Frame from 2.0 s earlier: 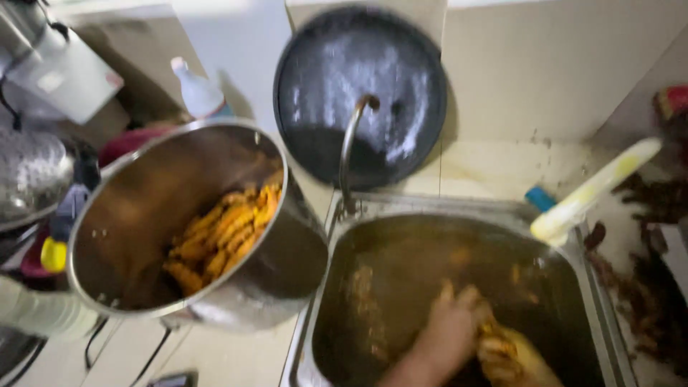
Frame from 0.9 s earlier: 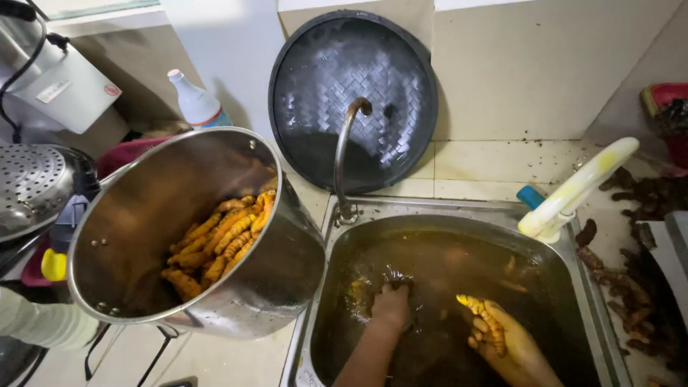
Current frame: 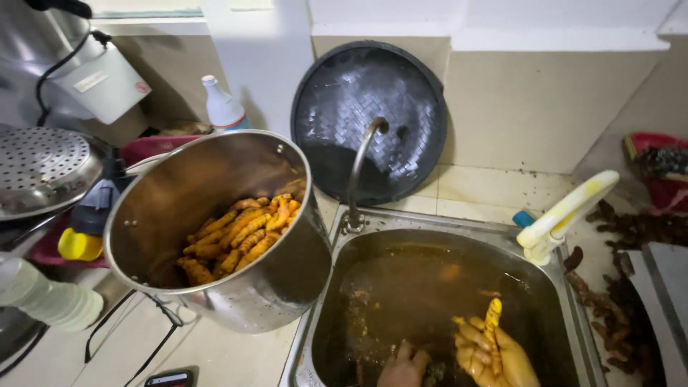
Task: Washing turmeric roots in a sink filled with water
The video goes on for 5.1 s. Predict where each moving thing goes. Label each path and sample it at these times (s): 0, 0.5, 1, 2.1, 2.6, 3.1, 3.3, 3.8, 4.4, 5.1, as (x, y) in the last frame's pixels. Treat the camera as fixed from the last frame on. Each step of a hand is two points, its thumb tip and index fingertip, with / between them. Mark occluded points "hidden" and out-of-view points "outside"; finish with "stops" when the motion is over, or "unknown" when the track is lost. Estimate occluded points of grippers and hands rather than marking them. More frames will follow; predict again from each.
knobby turmeric root: (492, 331) (490, 343) (489, 357) (465, 345) (463, 353) (454, 341) (469, 334) (457, 334) (447, 320) (453, 311)
steel wool scrubber: (433, 373) (441, 370) (445, 374) hidden hidden outside stops
thin bent metal wire: hidden outside outside hidden hidden hidden hidden (331, 344) outside (351, 374)
left hand: (436, 379)/(431, 350) (434, 384)/(443, 349) (439, 386)/(443, 359) (443, 368)/(439, 352) (442, 366)/(456, 355) (448, 349)/(449, 341) (445, 341)/(450, 337) (393, 335)/(395, 341) (430, 329)/(428, 327) (436, 326)/(438, 322)
right hand: (485, 321)/(485, 327) (495, 325)/(476, 340) (504, 329)/(466, 333) (458, 361)/(449, 326) (458, 367)/(451, 335) (456, 355)/(454, 316) (465, 354)/(460, 313) (452, 343)/(457, 338) (447, 339)/(440, 324) (449, 332)/(443, 313)

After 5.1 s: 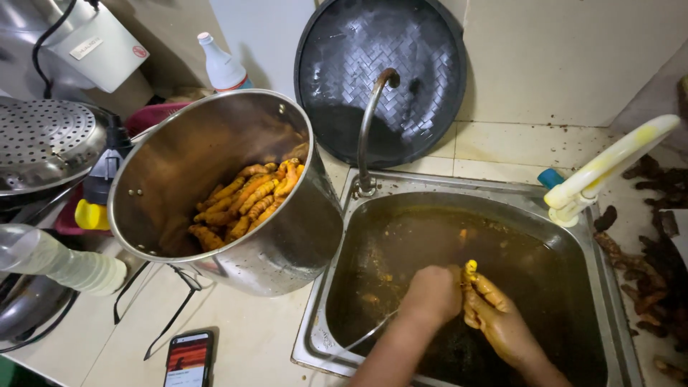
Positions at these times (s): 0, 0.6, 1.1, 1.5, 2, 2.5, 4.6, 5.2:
knobby turmeric root: (471, 275) (480, 274) (475, 273) (475, 277) (478, 276) (472, 286) (491, 283) (526, 276)
thin bent metal wire: (364, 336) (344, 328) (358, 347) (347, 337) (334, 323) (333, 321) (371, 319) (448, 312)
left hand: (453, 290)/(455, 286) (460, 281)/(463, 282) (464, 293)/(463, 283) (458, 281)/(462, 280) (432, 285)/(433, 279) (431, 292)/(430, 296) (279, 319)/(274, 319) (390, 315)/(384, 300)
right hand: (467, 295)/(461, 277) (478, 293)/(471, 277) (473, 292)/(470, 270) (473, 296)/(467, 285) (480, 290)/(468, 272) (473, 304)/(466, 295) (501, 270)/(484, 277) (500, 288)/(520, 264)

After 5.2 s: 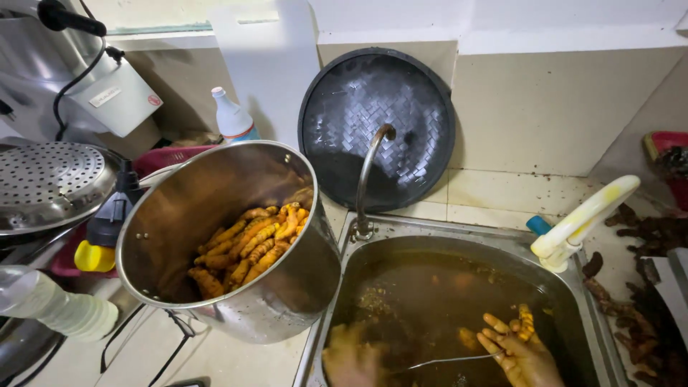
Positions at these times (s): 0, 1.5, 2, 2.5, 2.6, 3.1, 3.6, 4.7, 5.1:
knobby turmeric root: (525, 322) (471, 337) (473, 337) (485, 333) (489, 333) (490, 324) (503, 318) (467, 346) (488, 344)
thin bent metal wire: (448, 360) hidden hidden hidden hidden (380, 355) (379, 355) (324, 358) hidden
left hand: (389, 363)/(383, 347) (461, 373)/(463, 378) (454, 362)/(458, 372) (455, 356)/(464, 358) (460, 354)/(468, 353) (454, 350)/(469, 349) (466, 354)/(485, 341) (428, 344)/(428, 348) (374, 378)/(367, 377)
right hand: (500, 335)/(518, 310) (476, 369)/(471, 331) (470, 361)/(473, 328) (472, 351)/(480, 331) (475, 350)/(483, 333) (479, 352)/(484, 320) (487, 350)/(494, 319) (472, 367)/(466, 360) (503, 338)/(472, 341)

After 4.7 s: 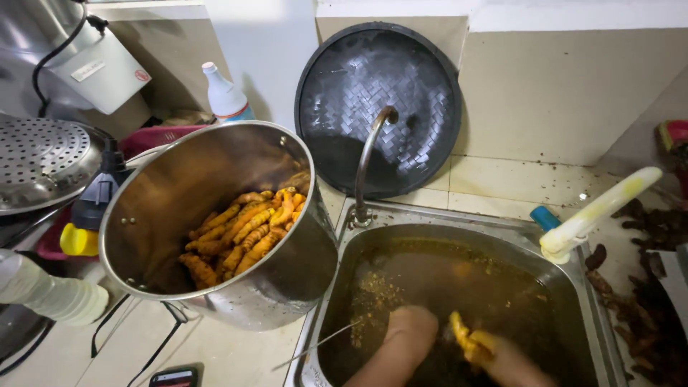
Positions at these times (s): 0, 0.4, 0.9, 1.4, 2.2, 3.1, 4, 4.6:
knobby turmeric root: (464, 338) (487, 334) (486, 341) outside (284, 192) stops
slender turmeric root: hidden hidden hidden hidden hidden (497, 340) (480, 339) (470, 338)
steel wool scrubber: (458, 381) (458, 381) (458, 381) hidden hidden (452, 364) (415, 325) (394, 304)
thin bent metal wire: (318, 344) hidden hidden hidden (338, 361) hidden hidden hidden
left hand: (423, 332)/(423, 335) (368, 365)/(361, 364) (375, 358)/(365, 353) outside/(411, 357) (314, 327)/(313, 301) (480, 380)/(459, 363) (484, 347)/(477, 323) (411, 334)/(400, 307)
right hand: (466, 354)/(460, 347) (499, 328)/(468, 330) (497, 320)/(493, 351) (440, 365)/(437, 381) (433, 345)/(434, 325) (496, 320)/(482, 307) (465, 333)/(453, 317) (474, 314)/(460, 311)

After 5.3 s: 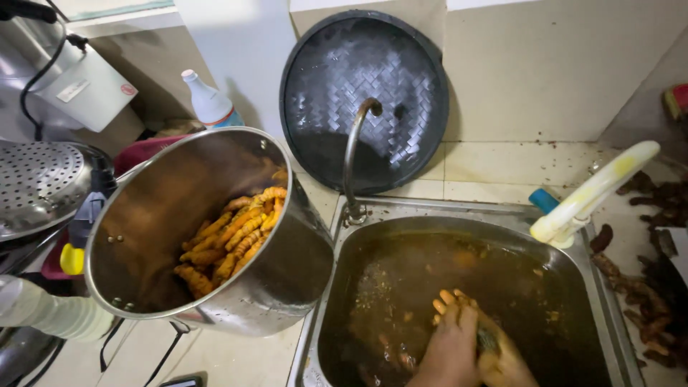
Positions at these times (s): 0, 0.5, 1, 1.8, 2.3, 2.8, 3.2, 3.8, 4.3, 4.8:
slender turmeric root: hidden hidden (476, 323) (464, 327) (462, 343) (456, 330) (458, 323) (465, 331) (458, 327) (454, 307)
steel wool scrubber: (486, 341) (488, 335) (420, 315) (407, 291) (445, 310) (423, 295) (393, 282) (444, 302) (438, 290) (403, 286)
left hand: (487, 354)/(474, 307) (481, 337)/(465, 302) (428, 327)/(416, 302) (414, 297)/(400, 277) (453, 313)/(435, 292) (435, 297)/(417, 280) (411, 301)/(397, 278) (450, 309)/(436, 293) (451, 300)/(439, 282) (411, 293)/(394, 277)
right hand: (474, 328)/(463, 301) (471, 333)/(472, 296) (482, 300)/(464, 300) (469, 309)/(457, 308) (455, 328)/(449, 309) (458, 322)/(447, 303) (455, 318)/(447, 301) (448, 344)/(447, 328) (450, 337)/(451, 312) (451, 318)/(447, 299)

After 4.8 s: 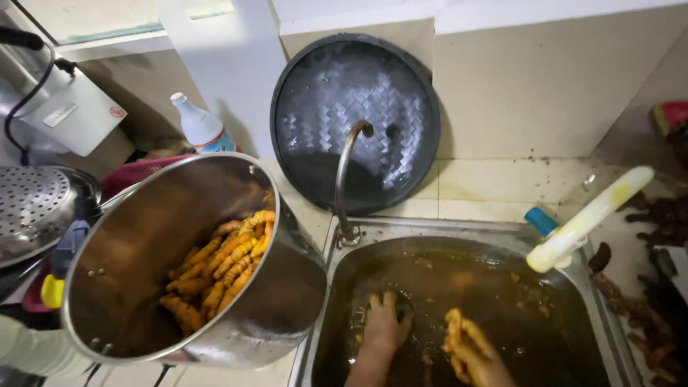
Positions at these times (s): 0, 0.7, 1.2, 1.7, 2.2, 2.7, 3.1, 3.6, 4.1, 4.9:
slender turmeric root: (454, 330) (485, 341) (494, 332) (483, 335) (470, 337) (471, 343) (476, 342) (484, 342) (493, 343) hidden
steel wool scrubber: (401, 309) (402, 310) (406, 321) (428, 346) (435, 355) (417, 326) (446, 331) (454, 347) (463, 364) (493, 326)
left hand: (410, 316)/(392, 299) (408, 305)/(406, 301) (413, 321)/(407, 310) (449, 333)/(442, 328) (461, 347)/(450, 338) (435, 323)/(421, 311) (451, 321)/(444, 315) (473, 358)/(467, 339) (467, 344)/(455, 336) (497, 333)/(478, 315)
right hand: (451, 342)/(446, 322) (488, 336)/(489, 324) (500, 324)/(501, 358) (486, 320)/(485, 347) (475, 326)/(473, 345) (468, 322)/(453, 340) (476, 328)/(456, 320) (491, 347)/(475, 333) (491, 327)/(470, 312) (473, 357)/(474, 332)

